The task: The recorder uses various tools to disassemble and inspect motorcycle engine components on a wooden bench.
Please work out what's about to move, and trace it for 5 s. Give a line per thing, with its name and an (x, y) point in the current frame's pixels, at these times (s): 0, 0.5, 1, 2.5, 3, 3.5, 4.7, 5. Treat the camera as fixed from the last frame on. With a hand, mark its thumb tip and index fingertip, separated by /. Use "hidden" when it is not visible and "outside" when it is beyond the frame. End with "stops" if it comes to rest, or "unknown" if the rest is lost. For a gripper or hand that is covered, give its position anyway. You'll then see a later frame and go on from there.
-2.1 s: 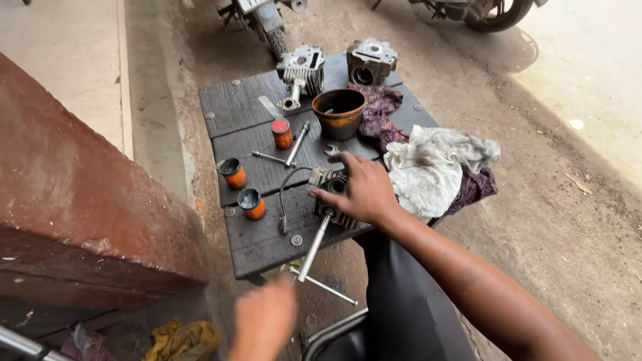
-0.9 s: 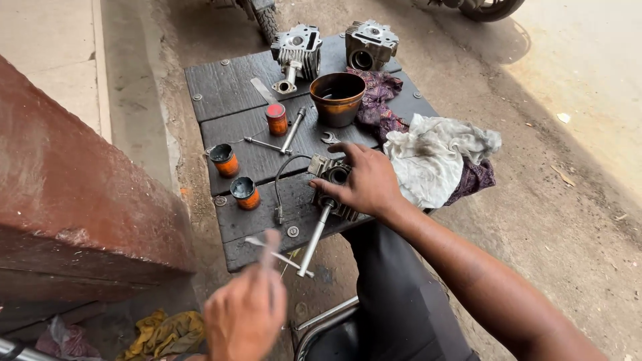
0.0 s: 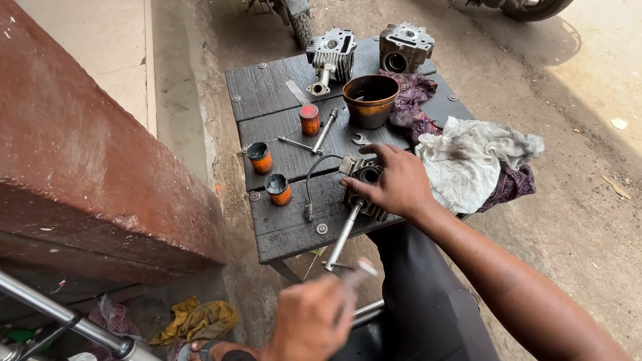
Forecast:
left hand: (358, 302)/(372, 266) (301, 273)/(296, 240) (362, 313)/(371, 269) (332, 274)/(330, 234) (351, 303)/(341, 289) (310, 266)/(309, 231) (352, 309)/(344, 294) (351, 302)/(341, 293)

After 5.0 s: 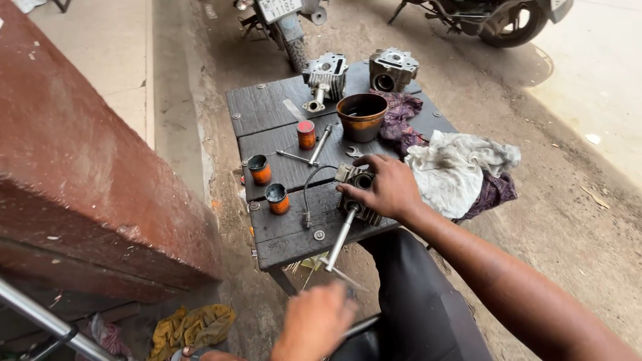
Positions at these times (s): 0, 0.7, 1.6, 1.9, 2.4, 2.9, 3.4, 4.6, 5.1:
left hand: (349, 301)/(339, 293) (345, 293)/(335, 256) (326, 284)/(318, 264) (310, 274)/(301, 253) (352, 294)/(354, 250) (320, 282)/(315, 258) (341, 290)/(338, 241) (344, 298)/(333, 288) (334, 277)/(333, 246)

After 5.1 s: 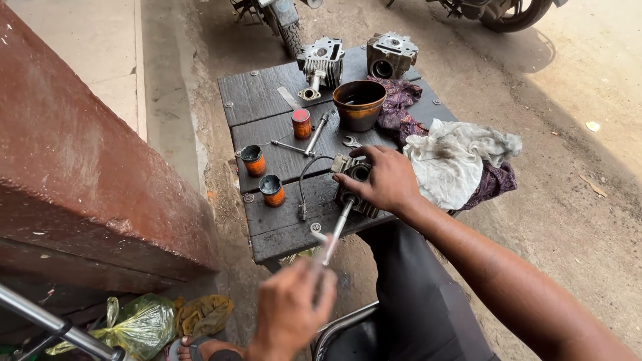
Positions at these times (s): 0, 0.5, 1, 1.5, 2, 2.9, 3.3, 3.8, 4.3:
left hand: (329, 273)/(327, 242) (325, 281)/(314, 258) (353, 293)/(351, 258) (316, 281)/(301, 248) (351, 290)/(345, 251) (365, 324)/(350, 279) (378, 335)/(366, 264) (303, 266)/(277, 233) (372, 323)/(373, 266)

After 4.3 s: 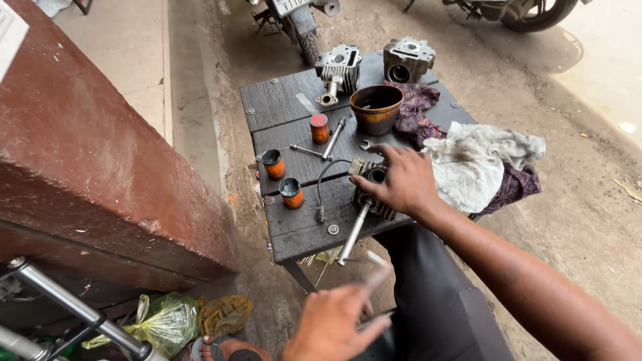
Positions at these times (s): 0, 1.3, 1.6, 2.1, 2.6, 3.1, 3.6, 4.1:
left hand: (387, 318)/(388, 263) (379, 317)/(379, 261) (381, 336)/(375, 277) (321, 262)/(296, 224) (385, 333)/(378, 275) (324, 262)/(305, 224) (382, 337)/(379, 279) (333, 267)/(307, 226)

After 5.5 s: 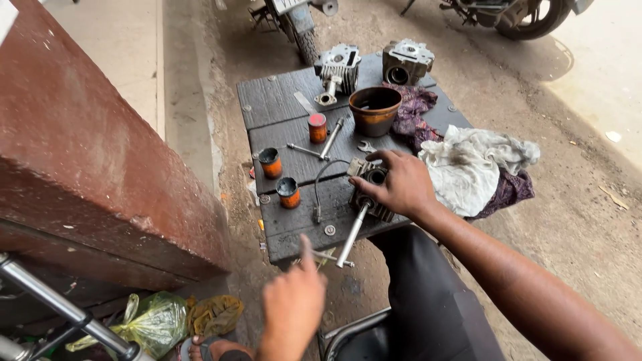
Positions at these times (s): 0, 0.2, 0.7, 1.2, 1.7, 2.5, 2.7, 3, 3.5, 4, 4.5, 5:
left hand: (326, 279)/(299, 240) (374, 311)/(364, 267) (315, 272)/(305, 238) (378, 325)/(386, 276) (307, 266)/(302, 227) (374, 324)/(382, 279) (299, 269)/(297, 239) (313, 269)/(310, 229) (380, 338)/(384, 281) (322, 268)/(307, 226) (371, 326)/(372, 269) (318, 267)/(310, 224)

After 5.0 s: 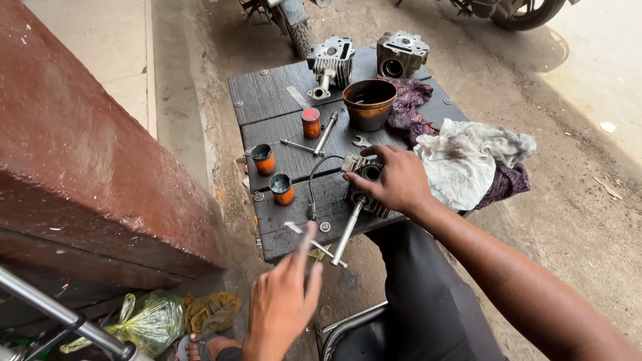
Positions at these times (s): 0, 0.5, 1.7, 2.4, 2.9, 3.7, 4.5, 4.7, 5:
left hand: (318, 265)/(308, 221) (370, 311)/(363, 280) (310, 265)/(295, 231) (311, 272)/(295, 229) (382, 332)/(378, 279) (343, 283)/(337, 239) (297, 272)/(293, 233) (366, 299)/(363, 251) (369, 314)/(364, 287)
right hand: (349, 179)/(368, 156) (351, 178)/(367, 155) (342, 170)/(370, 157) stops

